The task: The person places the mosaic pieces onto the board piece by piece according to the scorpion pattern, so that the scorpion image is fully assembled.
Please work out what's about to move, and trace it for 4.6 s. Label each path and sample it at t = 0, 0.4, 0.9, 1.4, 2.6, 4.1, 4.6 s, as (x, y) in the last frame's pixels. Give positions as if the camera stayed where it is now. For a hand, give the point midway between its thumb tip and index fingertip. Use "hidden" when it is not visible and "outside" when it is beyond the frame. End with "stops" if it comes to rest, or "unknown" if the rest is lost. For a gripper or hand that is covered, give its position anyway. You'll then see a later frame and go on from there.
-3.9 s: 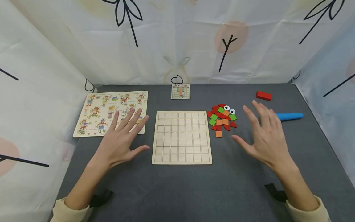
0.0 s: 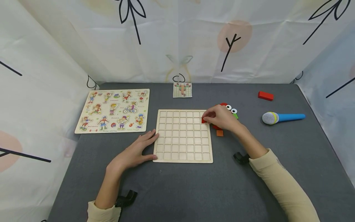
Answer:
green square tile: (213, 122) (213, 122) (213, 122) (214, 121) (205, 119) (197, 120) (197, 120)
right hand: (203, 119) (202, 119) (209, 116) (212, 122) (204, 121) (201, 118) (212, 111)

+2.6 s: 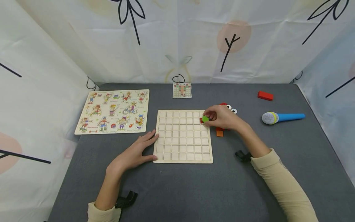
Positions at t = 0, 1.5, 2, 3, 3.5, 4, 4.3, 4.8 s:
green square tile: (205, 119) (197, 121) stops
red quarter-circle tile: (210, 113) (210, 113) (210, 113) (210, 113) (210, 111) (205, 112) (200, 112) (196, 115)
right hand: (204, 121) (200, 118) (212, 111) (209, 114) (208, 112) (204, 110) (201, 111) (196, 113)

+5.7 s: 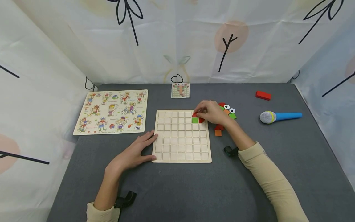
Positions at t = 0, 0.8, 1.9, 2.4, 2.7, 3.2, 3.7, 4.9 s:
round white eye tile: (227, 107) hidden (228, 105) (214, 108) (203, 111) (191, 114) (188, 114) (188, 114)
right hand: (195, 114) (223, 105) (227, 106) (214, 108) (202, 112) (188, 115) (186, 115) (202, 109)

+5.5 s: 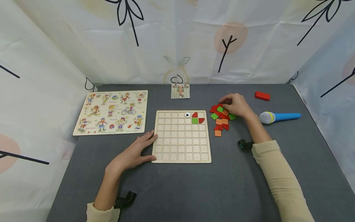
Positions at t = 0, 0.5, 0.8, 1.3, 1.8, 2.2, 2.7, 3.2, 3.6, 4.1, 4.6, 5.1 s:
red quarter-circle tile: (221, 105) (222, 103) (223, 102) (218, 103) (202, 111) (192, 117) (188, 120) stops
right hand: (221, 104) (221, 103) (222, 104) (217, 104) (201, 113) (190, 120) (186, 121) (188, 120) (200, 115) (224, 110) (225, 112) (221, 111)

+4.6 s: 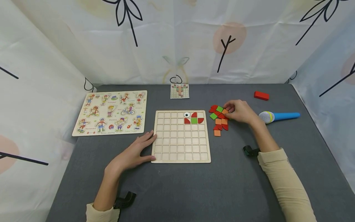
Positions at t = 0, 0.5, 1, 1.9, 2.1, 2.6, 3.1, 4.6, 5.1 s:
orange square tile: (225, 112) (221, 111) (200, 116) (181, 121) stops
red quarter-circle tile: (214, 107) (214, 107) (214, 107) (214, 107) (214, 107) (214, 107) hidden (214, 106) (201, 111)
right hand: (224, 112) (221, 111) (200, 117) (179, 121) (178, 121) (184, 120) (202, 111) (214, 105) (200, 112)

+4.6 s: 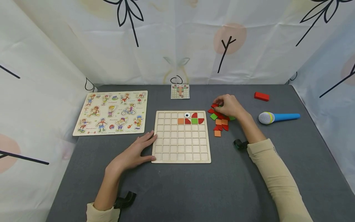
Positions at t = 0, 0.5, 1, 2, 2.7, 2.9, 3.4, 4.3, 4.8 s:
red quarter-circle tile: (215, 106) (201, 111) (184, 119) (175, 121) stops
right hand: (214, 106) (201, 113) (183, 120) (173, 122) (179, 121) (185, 119) (208, 111) (220, 108) (220, 109)

